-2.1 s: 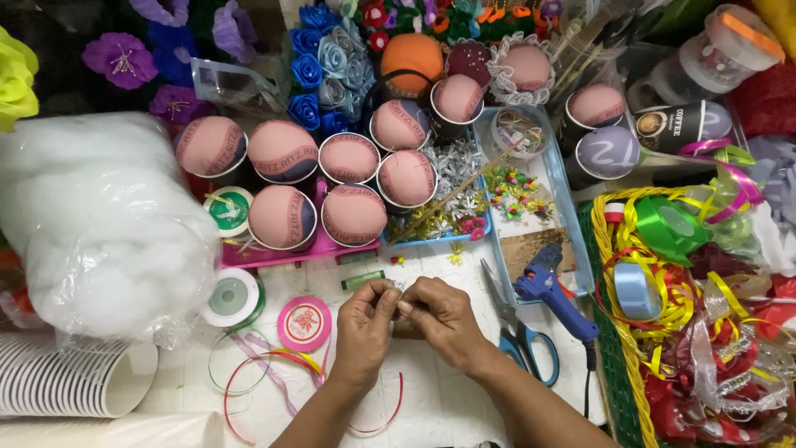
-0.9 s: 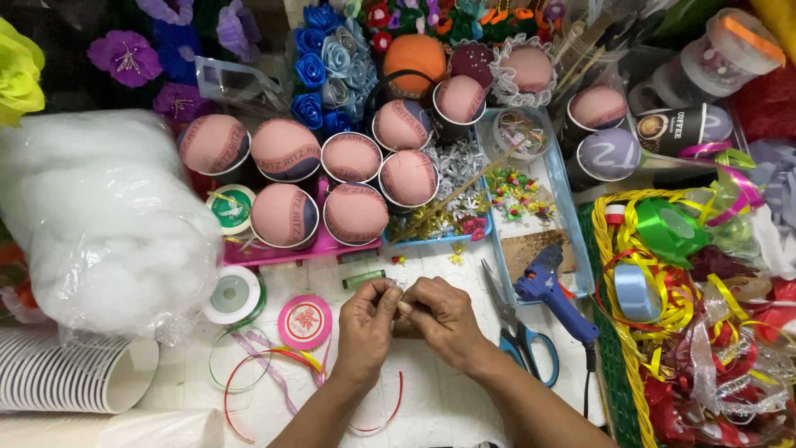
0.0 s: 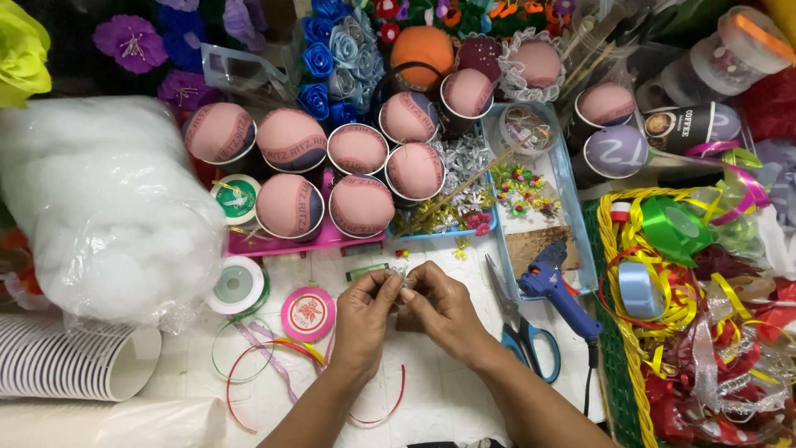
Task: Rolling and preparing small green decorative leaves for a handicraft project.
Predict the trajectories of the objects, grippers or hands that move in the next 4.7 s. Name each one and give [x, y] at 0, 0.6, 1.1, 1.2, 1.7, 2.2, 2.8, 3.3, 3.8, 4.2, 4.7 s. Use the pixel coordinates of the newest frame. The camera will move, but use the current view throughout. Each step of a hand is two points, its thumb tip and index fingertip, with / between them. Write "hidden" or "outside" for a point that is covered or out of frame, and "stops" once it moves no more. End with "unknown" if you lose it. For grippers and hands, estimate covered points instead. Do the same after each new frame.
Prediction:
small silver ribbon bow: [405, 281] [412, 294] [412, 288] [412, 288] [409, 288] [412, 287] [415, 295] [414, 288] [419, 293] stops
left hand: [399, 280]/[401, 277] [408, 288]/[407, 295] [405, 289]/[405, 295] [405, 288]/[403, 297] [406, 292]/[402, 307] [411, 295]/[404, 309] [416, 301]/[411, 316] [415, 296]/[414, 302] [414, 298]/[414, 314] [418, 304]/[415, 320] [408, 291]/[407, 311]
right hand: [404, 291]/[408, 292] [419, 290]/[424, 298] [418, 288]/[422, 294] [420, 291]/[422, 296] [419, 289]/[425, 297] [416, 291]/[426, 303] [421, 294]/[432, 305] [418, 287]/[426, 299] [417, 291]/[422, 303] [422, 297]/[431, 310] [421, 296]/[429, 306]

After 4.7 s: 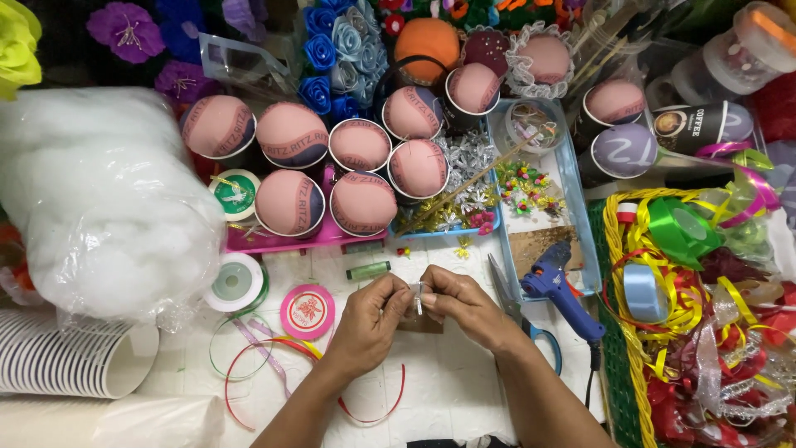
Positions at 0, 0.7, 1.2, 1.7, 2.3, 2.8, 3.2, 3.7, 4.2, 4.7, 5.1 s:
small silver ribbon bow: [417, 296] [414, 296] [420, 291] [415, 284] [412, 293] [408, 294] [406, 296] [403, 287] [412, 289] [413, 304] [414, 297]
left hand: [409, 290]/[407, 311] [407, 289]/[407, 297] [414, 302]/[417, 302] [414, 294]/[409, 280] [406, 288]/[411, 292] [400, 285]/[401, 285] [401, 284]/[403, 286] [399, 280]/[399, 282] [409, 292]/[408, 284] [414, 306]/[411, 281] [408, 297]/[404, 266]
right hand: [423, 296]/[431, 306] [417, 293]/[422, 301] [421, 288]/[429, 295] [419, 282]/[426, 293] [415, 283]/[417, 288] [419, 283]/[414, 286] [410, 290]/[417, 303] [406, 293]/[415, 302] [415, 292]/[422, 300] [420, 304]/[430, 312] [444, 269]/[431, 273]

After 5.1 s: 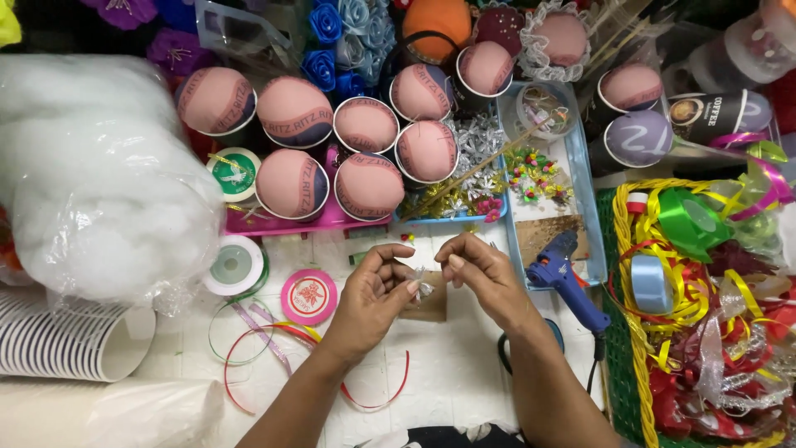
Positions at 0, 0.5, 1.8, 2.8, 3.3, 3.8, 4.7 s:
thin green ribbon: [210, 332] [210, 332] hidden hidden [298, 354] [328, 330] [385, 283]
left hand: [414, 285]/[410, 253] [421, 289]/[417, 255] [265, 325]/[262, 317] [246, 305]/[237, 308] [287, 303]/[297, 296] [301, 312]/[312, 305] [349, 283]/[358, 264]
right hand: [452, 257]/[438, 261] [430, 282]/[434, 290] [439, 286]/[440, 271] [442, 303]/[441, 291] [417, 313]/[419, 307] [401, 321]/[399, 312] [419, 288]/[418, 303]

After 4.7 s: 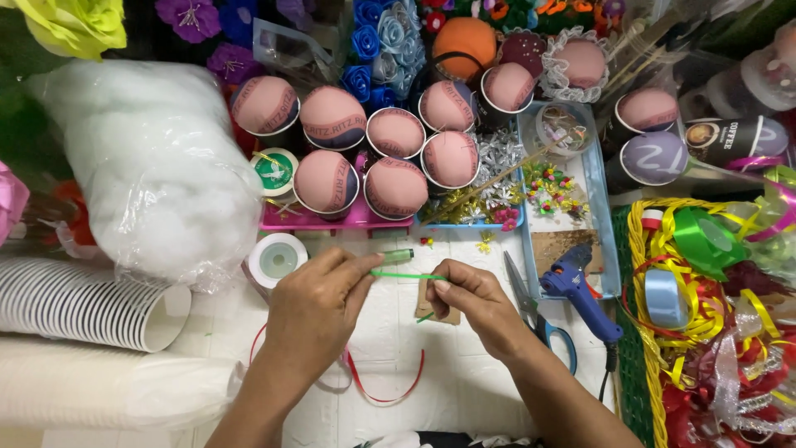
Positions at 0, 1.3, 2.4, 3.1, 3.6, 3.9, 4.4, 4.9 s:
thin green ribbon: [405, 275] [445, 311] [446, 297] [438, 291] stops
left hand: [372, 273]/[382, 256] [444, 322]/[446, 325] [425, 298]/[428, 298] [418, 294]/[419, 294] [416, 292]/[416, 295] [417, 292]/[417, 295] [422, 293]/[419, 293] [423, 290]/[420, 290]
right hand: [436, 285]/[434, 299] [457, 307]/[446, 294] [469, 300]/[457, 272] [472, 307]/[461, 290] [468, 303]/[455, 288] [468, 305]/[453, 286] [465, 309]/[447, 290] [462, 310]/[448, 293]

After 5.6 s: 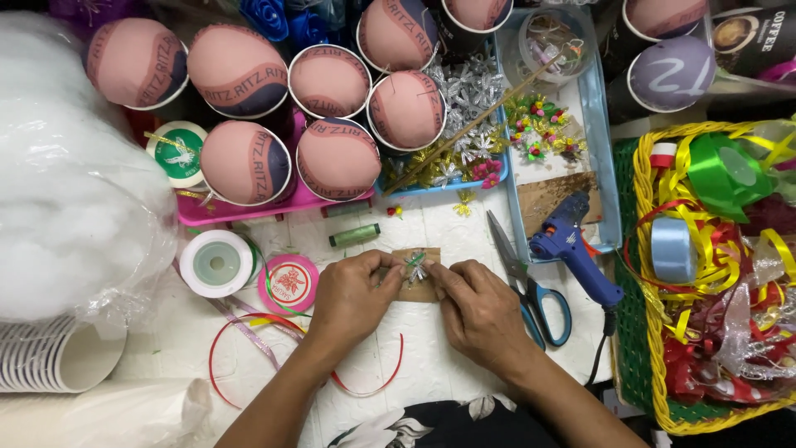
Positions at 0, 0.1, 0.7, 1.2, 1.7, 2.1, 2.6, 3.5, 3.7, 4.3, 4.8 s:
thin green ribbon: [413, 260] [414, 260] [409, 265] [403, 281] [409, 273] [411, 266] [410, 266] [409, 266] [406, 268] stops
left hand: [400, 271]/[400, 272] [403, 271]/[405, 274] [399, 276]/[401, 274] [401, 280]/[407, 276] [401, 277]/[410, 270] [397, 271]/[411, 260] [402, 276]/[408, 276] [400, 275]/[405, 278] [399, 274]/[407, 281] [400, 268]/[413, 260] [404, 271]/[419, 260]
right hand: [447, 285]/[430, 262] [451, 284]/[438, 265] [420, 272]/[414, 258] [411, 278]/[411, 275] [424, 264]/[422, 274] [423, 261]/[425, 270] [420, 265]/[421, 271] [420, 263]/[425, 269] [417, 267]/[416, 276] [409, 273]/[403, 284] [410, 271]/[402, 283]

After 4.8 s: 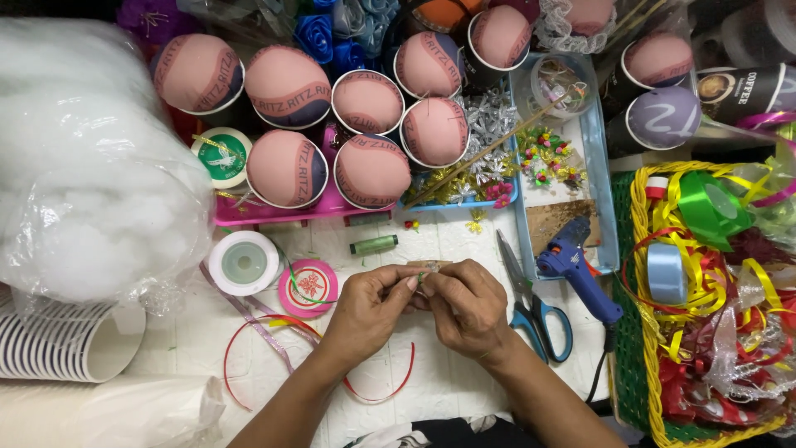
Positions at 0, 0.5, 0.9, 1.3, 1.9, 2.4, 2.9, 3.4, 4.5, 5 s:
left hand: [420, 280]/[433, 271] [412, 279]/[427, 266] [416, 283]/[428, 265] [419, 286]/[428, 268] [419, 288]/[434, 274] [416, 290]/[428, 273] [416, 293]/[418, 245] [425, 295]/[431, 282] [421, 290]/[423, 293] [422, 295]/[425, 298]
right hand: [429, 279]/[422, 290] [427, 279]/[418, 287] [430, 281]/[418, 281] [432, 279]/[420, 283] [432, 275]/[423, 287] [435, 278]/[427, 282] [429, 279]/[424, 288] [439, 273]/[442, 286] [447, 271]/[433, 278] [436, 277]/[435, 289]

